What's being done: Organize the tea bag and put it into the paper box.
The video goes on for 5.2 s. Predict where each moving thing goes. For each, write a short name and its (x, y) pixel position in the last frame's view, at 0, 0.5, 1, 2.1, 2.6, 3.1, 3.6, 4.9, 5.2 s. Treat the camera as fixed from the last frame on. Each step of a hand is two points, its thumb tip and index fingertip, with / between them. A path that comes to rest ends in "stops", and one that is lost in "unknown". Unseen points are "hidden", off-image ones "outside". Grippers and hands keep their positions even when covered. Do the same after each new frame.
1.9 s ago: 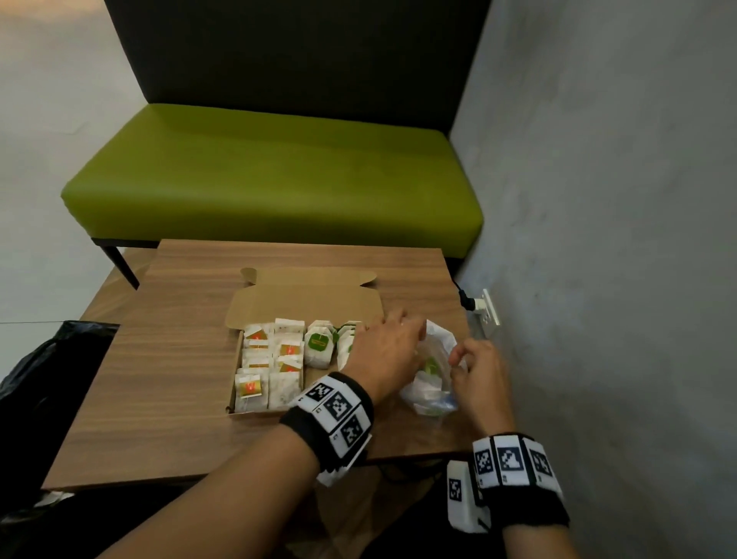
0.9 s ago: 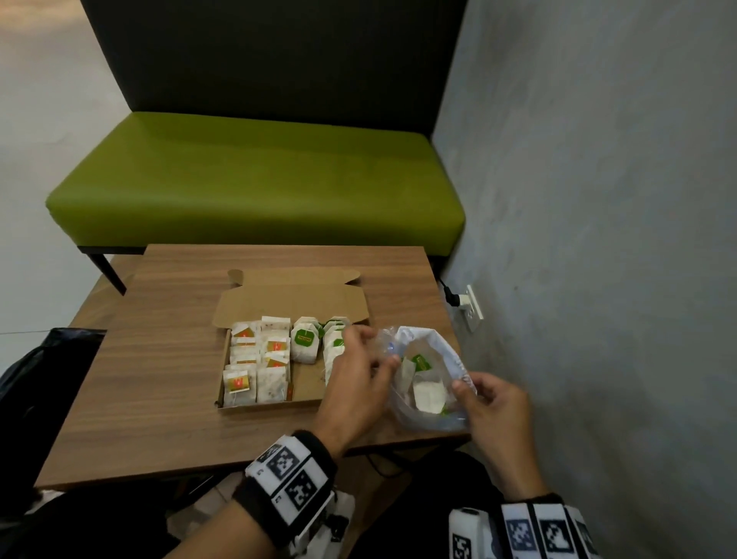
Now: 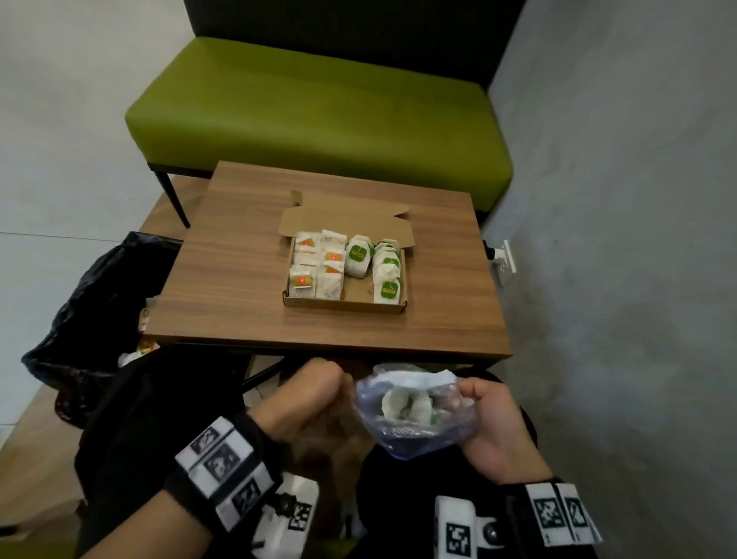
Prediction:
clear plastic bag: (415, 410) (400, 407) (406, 423) (418, 416) (418, 417) (421, 441) (425, 452) (420, 381) (457, 321)
green-tagged tea bag: hidden hidden hidden hidden hidden hidden hidden (490, 308) (559, 231)
green-tagged tea bag: hidden hidden hidden hidden hidden hidden hidden (485, 301) (559, 216)
left hand: (349, 381)/(360, 397) (388, 352)/(384, 374) (368, 358)/(362, 396) (381, 349)/(380, 348) (390, 378)/(405, 367) (412, 422)/(403, 334) (423, 430)/(405, 335) (416, 404)/(396, 314) (436, 332)/(421, 273)
right hand: (446, 392)/(418, 386) (428, 357)/(425, 363) (445, 375)/(424, 382) (443, 367)/(439, 358) (434, 396)/(412, 399) (391, 436)/(385, 357) (398, 408)/(393, 367) (478, 322)/(485, 312) (545, 243)/(556, 241)

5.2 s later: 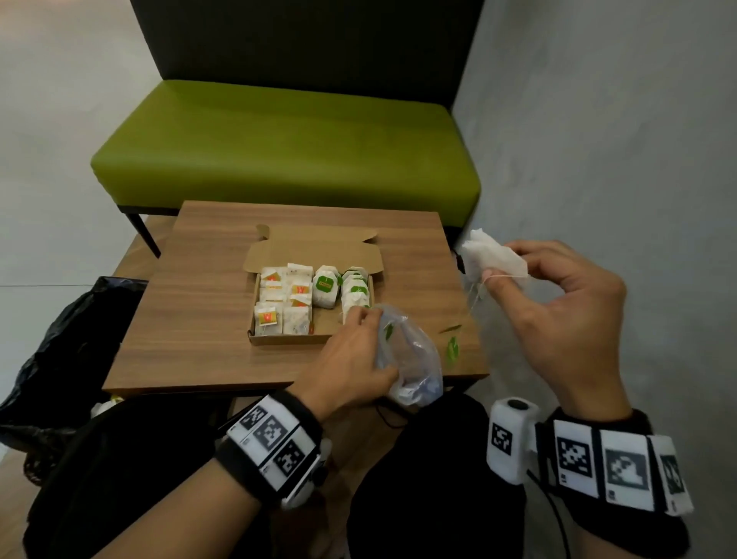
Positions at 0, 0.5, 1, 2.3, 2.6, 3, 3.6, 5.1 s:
clear plastic bag: (408, 357) (421, 321) (421, 302) (402, 286) stops
green-tagged tea bag: (497, 259) (472, 267) (454, 277) (380, 310) (362, 315) (360, 325) (352, 293) (354, 332)
green-tagged tea bag: (484, 251) (465, 261) (448, 272) (198, 260) (210, 291) (224, 332) stops
left hand: (400, 364)/(382, 302) (397, 319)/(400, 281) (406, 290)/(405, 264) (186, 252)/(184, 252) (218, 304)/(204, 296) (348, 333)/(350, 298) (344, 291)/(341, 292) (348, 319)/(352, 326)
right hand: (487, 271)/(495, 270) (467, 270)/(472, 272) (444, 282)/(453, 290) (375, 302)/(381, 296) (355, 310)/(362, 304) (344, 328)/(349, 320) (336, 351)/(328, 347) (351, 301)/(348, 292)

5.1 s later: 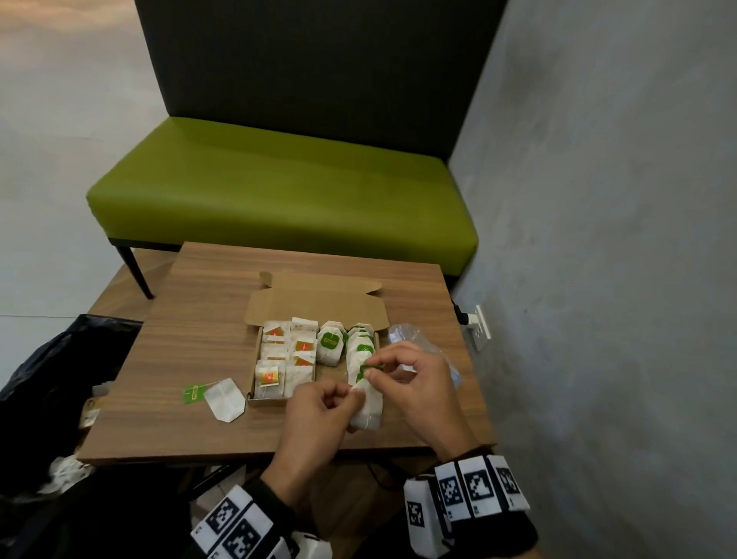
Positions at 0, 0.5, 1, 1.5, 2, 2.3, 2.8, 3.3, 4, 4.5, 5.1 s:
green-tagged tea bag: (366, 403) (355, 392) (338, 394) (338, 361) (332, 353) stops
green-tagged tea bag: (225, 400) (225, 400) (225, 400) (225, 400) (225, 400) (225, 402) (226, 404) (232, 437) (312, 425) (310, 438) (333, 507)
left hand: (361, 390)/(365, 398) (352, 383)/(360, 392) (336, 382)/(338, 381) (333, 350)/(330, 353) (323, 337)/(319, 330) (260, 364)/(261, 355) (233, 426)/(223, 414) (230, 421)/(219, 435) (306, 405)/(312, 412) (299, 413)/(309, 430) (333, 468)/(329, 510)
right hand: (366, 372)/(365, 363) (361, 392)/(354, 379) (349, 396)/(352, 388) (377, 390)/(376, 388) (376, 388)/(375, 386) (363, 388)/(361, 385) (299, 426)/(298, 430) (259, 430)/(256, 387) (333, 461)/(325, 453) (312, 507)/(307, 504) (352, 444)/(348, 429)

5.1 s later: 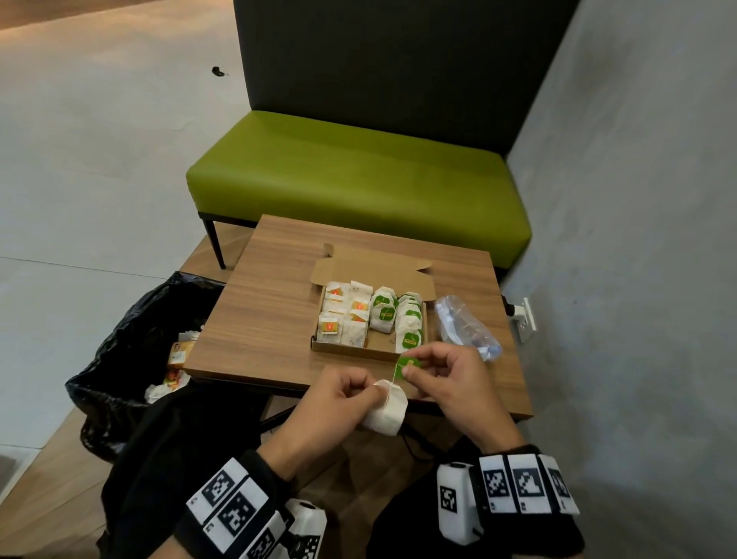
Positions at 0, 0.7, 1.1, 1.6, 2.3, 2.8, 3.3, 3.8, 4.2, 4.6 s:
clear plastic bag: (465, 327) (465, 327) (465, 327) (465, 327) (463, 330) (471, 350) (480, 348) (479, 348) (478, 342) (472, 329)
green-tagged tea bag: (386, 408) (379, 374) (389, 355) (389, 318) (392, 323) (386, 322) stops
green-tagged tea bag: hidden hidden hidden hidden hidden hidden (467, 345) (480, 338) (490, 332) (493, 328)
left hand: (386, 386)/(382, 412) (379, 367)/(386, 377) (392, 356)/(391, 341) (389, 306)/(388, 304) (394, 310)/(394, 287) (474, 331)/(467, 324) (456, 352)/(465, 327) (470, 359)/(472, 321) (466, 353)/(462, 327) (465, 347)/(462, 318)
right hand: (402, 371)/(400, 358) (384, 375)/(381, 372) (395, 361)/(394, 357) (429, 340)/(426, 336) (482, 339)/(480, 335) (475, 351)/(476, 344) (474, 359)/(485, 337) (461, 358)/(464, 349) (495, 337)/(493, 336) (495, 333)/(489, 334)

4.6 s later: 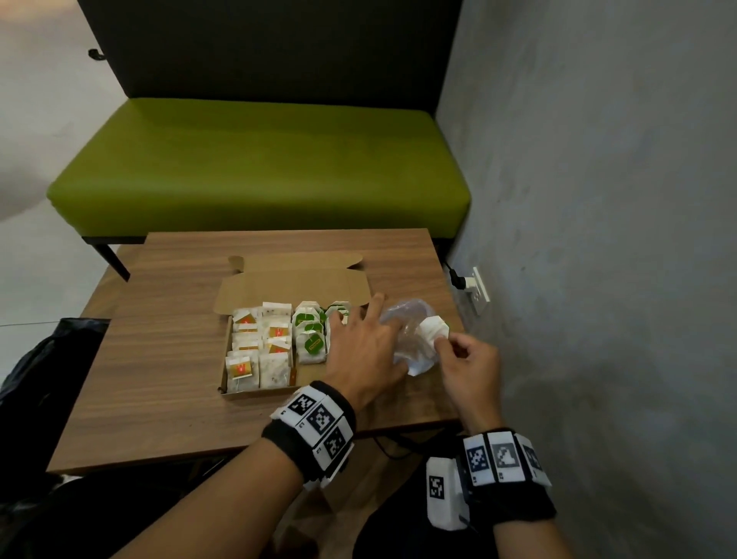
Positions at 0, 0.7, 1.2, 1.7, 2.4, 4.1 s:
clear plastic bag: (411, 335) (407, 326) (407, 326) (407, 326) (428, 329) hidden
green-tagged tea bag: (433, 331) (359, 357) (302, 345) (314, 352) hidden (317, 348)
left hand: (406, 359)/(398, 323) (354, 357)/(359, 350) (297, 342)/(291, 340) (299, 342)/(301, 339) (357, 369)/(340, 313) unknown
right hand: (436, 337)/(430, 340) (367, 359)/(363, 355) (346, 351)/(341, 348) (383, 341)/(379, 338) (438, 373)/(443, 342) unknown

